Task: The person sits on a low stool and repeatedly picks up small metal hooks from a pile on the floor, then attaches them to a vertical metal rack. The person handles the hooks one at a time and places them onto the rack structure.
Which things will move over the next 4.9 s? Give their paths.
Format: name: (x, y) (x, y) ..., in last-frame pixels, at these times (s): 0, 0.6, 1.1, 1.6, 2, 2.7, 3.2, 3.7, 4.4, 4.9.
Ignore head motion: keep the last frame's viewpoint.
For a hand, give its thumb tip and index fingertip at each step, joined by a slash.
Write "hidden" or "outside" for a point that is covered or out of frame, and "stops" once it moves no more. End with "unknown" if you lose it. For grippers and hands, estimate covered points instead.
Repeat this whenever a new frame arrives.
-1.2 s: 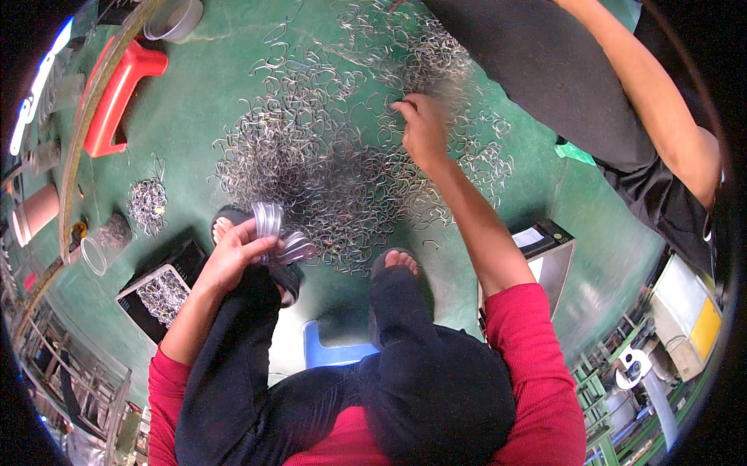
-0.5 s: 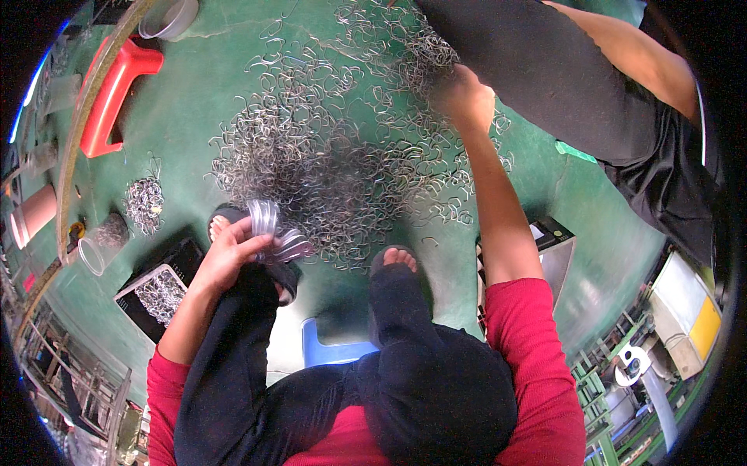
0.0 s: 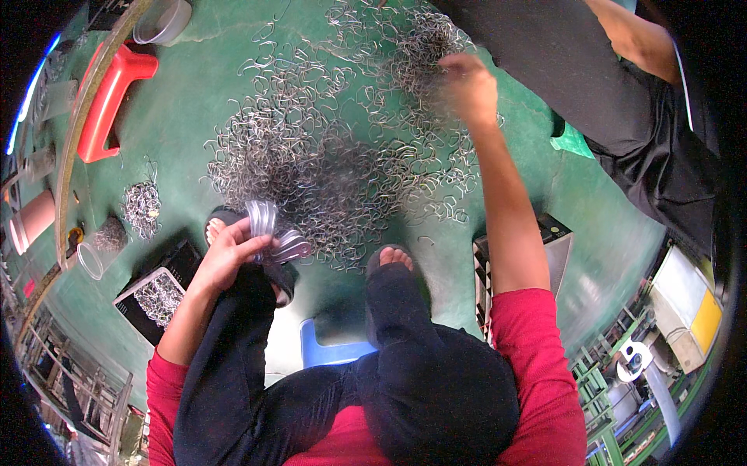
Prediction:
left hand: (269, 237)/(273, 226) (269, 239)/(274, 229) (263, 241)/(267, 231) (264, 242)/(268, 232) (264, 241)/(268, 232) (266, 242)/(270, 231) (266, 241)/(270, 231) (269, 240)/(273, 230) (265, 243)/(269, 232) (258, 250)/(262, 242)
right hand: (450, 72)/(447, 67) (390, 138)/(386, 111) (349, 174)/(363, 138) (321, 171)/(314, 137) (366, 122)/(356, 95) (328, 178)/(319, 147) (329, 189)/(319, 156) (347, 231)/(330, 210) (319, 146)/(317, 112) (278, 178)/(259, 154)

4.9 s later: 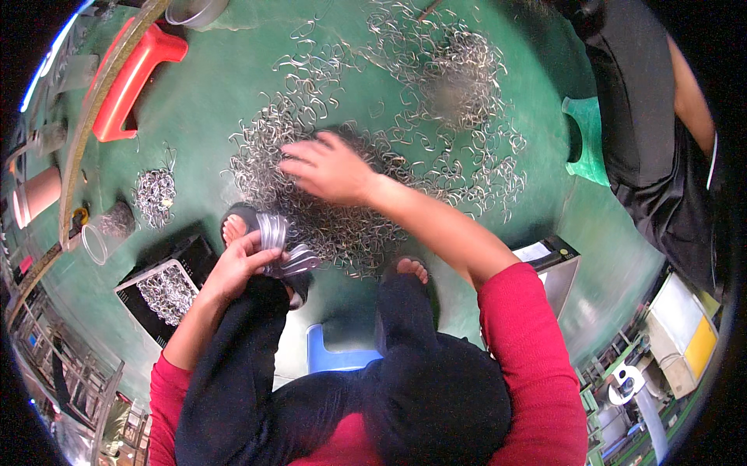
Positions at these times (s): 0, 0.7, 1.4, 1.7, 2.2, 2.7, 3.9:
tangled clump of metal hooks: (465, 77) (465, 77) (465, 77) (453, 55) (417, 82) (433, 98) (457, 81)
right hand: (303, 180)/(287, 153) (327, 181)/(322, 142) (380, 86)/(392, 52) (441, 70)/(464, 41) (421, 104)/(438, 61) (441, 97)/(441, 73) (377, 120)/(362, 98)

